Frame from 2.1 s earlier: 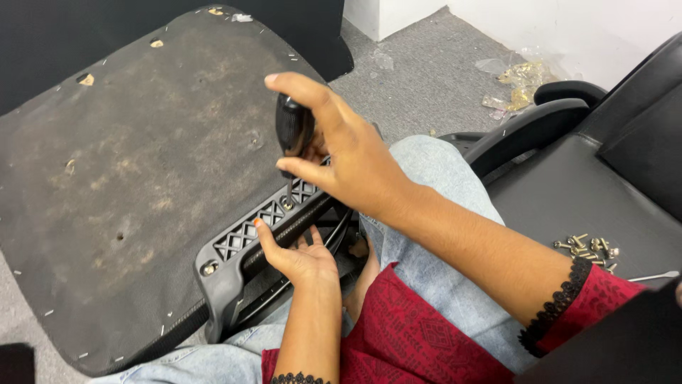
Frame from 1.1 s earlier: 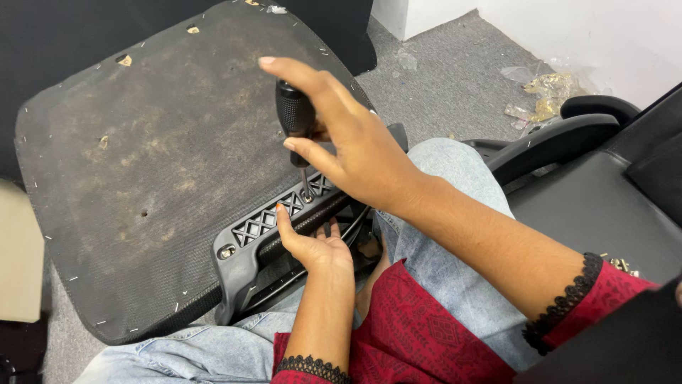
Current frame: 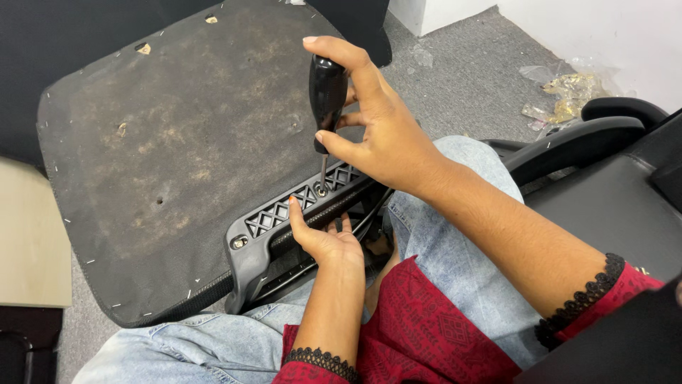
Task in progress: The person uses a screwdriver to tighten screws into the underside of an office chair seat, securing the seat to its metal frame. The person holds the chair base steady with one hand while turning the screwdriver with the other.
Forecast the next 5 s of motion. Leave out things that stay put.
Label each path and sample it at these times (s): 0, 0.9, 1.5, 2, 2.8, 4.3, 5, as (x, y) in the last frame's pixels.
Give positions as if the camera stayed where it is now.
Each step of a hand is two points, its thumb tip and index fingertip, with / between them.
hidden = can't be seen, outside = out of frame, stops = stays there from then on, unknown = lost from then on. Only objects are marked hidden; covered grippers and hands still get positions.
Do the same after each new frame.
black-handled screwdriver: (326, 112) (333, 110) (317, 117) (324, 110) (326, 110) (332, 110) (302, 118)
metal screw: (322, 191) (320, 193) (320, 195) (318, 195) (319, 193) (320, 195) (316, 204)
right hand: (322, 140)/(316, 53) (317, 139)/(324, 42) (314, 144)/(295, 51) (320, 133)/(316, 39) (312, 127)/(320, 47) (326, 132)/(322, 38) (297, 139)/(284, 43)

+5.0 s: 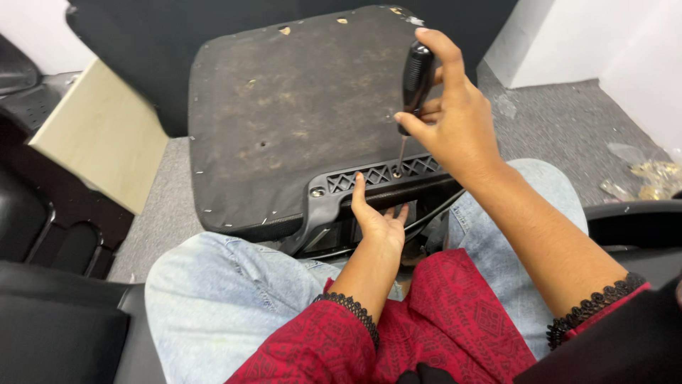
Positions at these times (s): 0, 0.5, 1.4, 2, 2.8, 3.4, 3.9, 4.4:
left hand: (359, 176)/(370, 186) (342, 176)/(354, 184) (343, 173)/(352, 184) (354, 167)/(351, 191) (353, 168)/(350, 193) (353, 167)/(356, 186) stops
right hand: (398, 117)/(426, 34) (407, 117)/(433, 29) (395, 116)/(414, 33) (401, 102)/(426, 33) (407, 107)/(436, 34) (402, 107)/(429, 35) (400, 101)/(427, 34) (385, 100)/(413, 39)

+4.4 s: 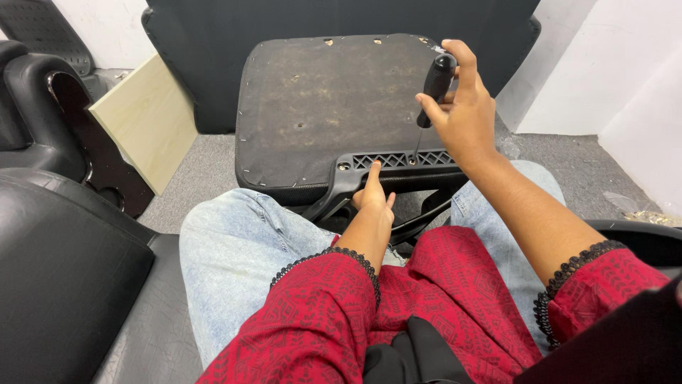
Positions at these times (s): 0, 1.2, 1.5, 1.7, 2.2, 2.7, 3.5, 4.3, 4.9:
black-handled screwdriver: (433, 94) (440, 93) (432, 92) (433, 91) (442, 94) (447, 95) (445, 92) (453, 98) (438, 95)
right hand: (418, 95)/(448, 46) (430, 103)/(460, 45) (422, 103)/(447, 41) (418, 105)/(445, 44) (436, 104)/(463, 48) (437, 106)/(471, 47) (434, 102)/(469, 44) (444, 106)/(473, 48) (427, 106)/(445, 43)

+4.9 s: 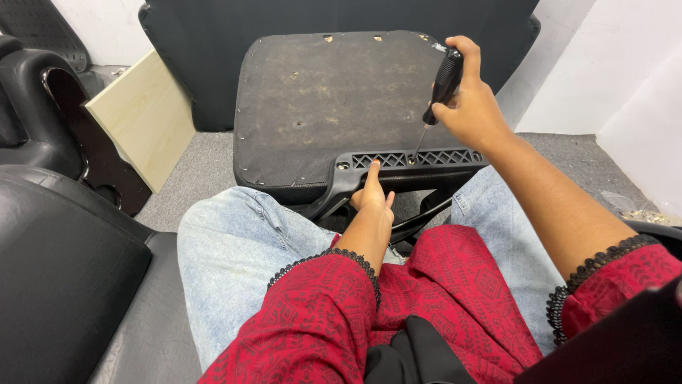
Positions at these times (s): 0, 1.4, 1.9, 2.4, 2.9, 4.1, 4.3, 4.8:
right hand: (430, 103)/(448, 38) (437, 94)/(461, 41) (436, 87)/(462, 41) (446, 75)/(466, 38) (439, 95)/(461, 41) (440, 88)/(468, 38) (433, 96)/(465, 47) (433, 88)/(468, 42)

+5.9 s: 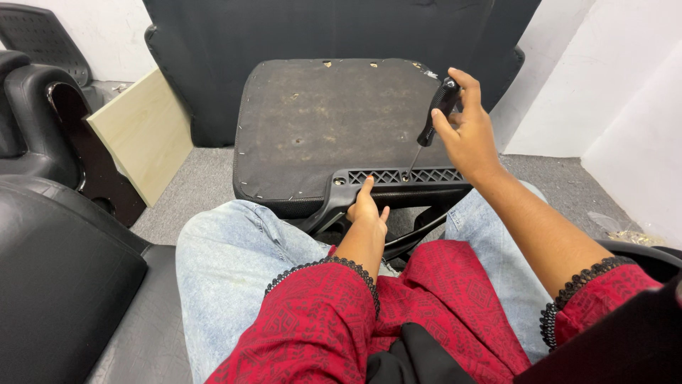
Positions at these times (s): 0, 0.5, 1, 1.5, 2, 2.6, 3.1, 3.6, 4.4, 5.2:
black-handled screwdriver: (437, 111) (436, 113) (444, 113) (441, 117) (443, 118) (452, 117) (454, 115) (479, 117) (487, 132) (487, 137)
left hand: (370, 177)/(364, 197) (369, 177)/(364, 196) (370, 178)/(365, 196) (369, 178)/(366, 195) (368, 179)/(367, 194) (369, 178)/(368, 196) (368, 177)/(367, 196) (420, 187)/(414, 194) (412, 192)/(401, 173) (407, 182)/(401, 174)
right hand: (436, 111)/(454, 71) (426, 123)/(443, 68) (448, 108)/(462, 67) (429, 112)/(454, 79) (429, 123)/(462, 85) (441, 115)/(474, 87) (442, 112)/(480, 82) (473, 110)/(514, 85) (483, 125)/(524, 104) (482, 126)/(525, 105)

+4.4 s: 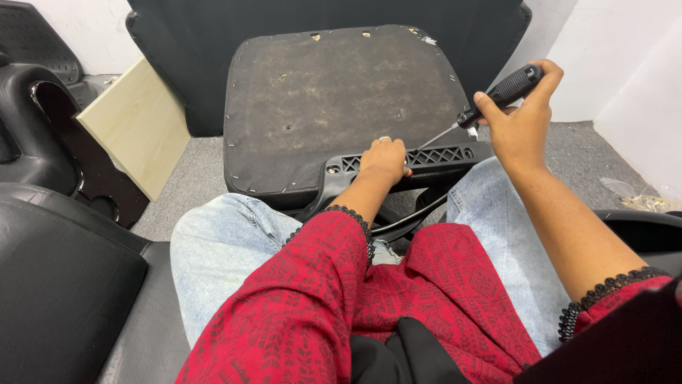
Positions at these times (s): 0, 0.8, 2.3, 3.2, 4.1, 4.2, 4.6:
black-handled screwdriver: (488, 105) (488, 110) (442, 156) (451, 178) (447, 178) stops
metal screw: (407, 159) hidden (412, 140) (440, 156) (431, 157) stops
left hand: (410, 174)/(398, 155) (405, 164)/(398, 155) (403, 128)/(407, 133) (398, 193)/(381, 155) (396, 195)/(381, 160) (396, 195)/(381, 160) (399, 189)/(381, 155)
right hand: (483, 97)/(530, 70) (482, 98)/(531, 71) (424, 134)/(440, 118) (443, 147)/(448, 141) (435, 153)/(439, 146) stops

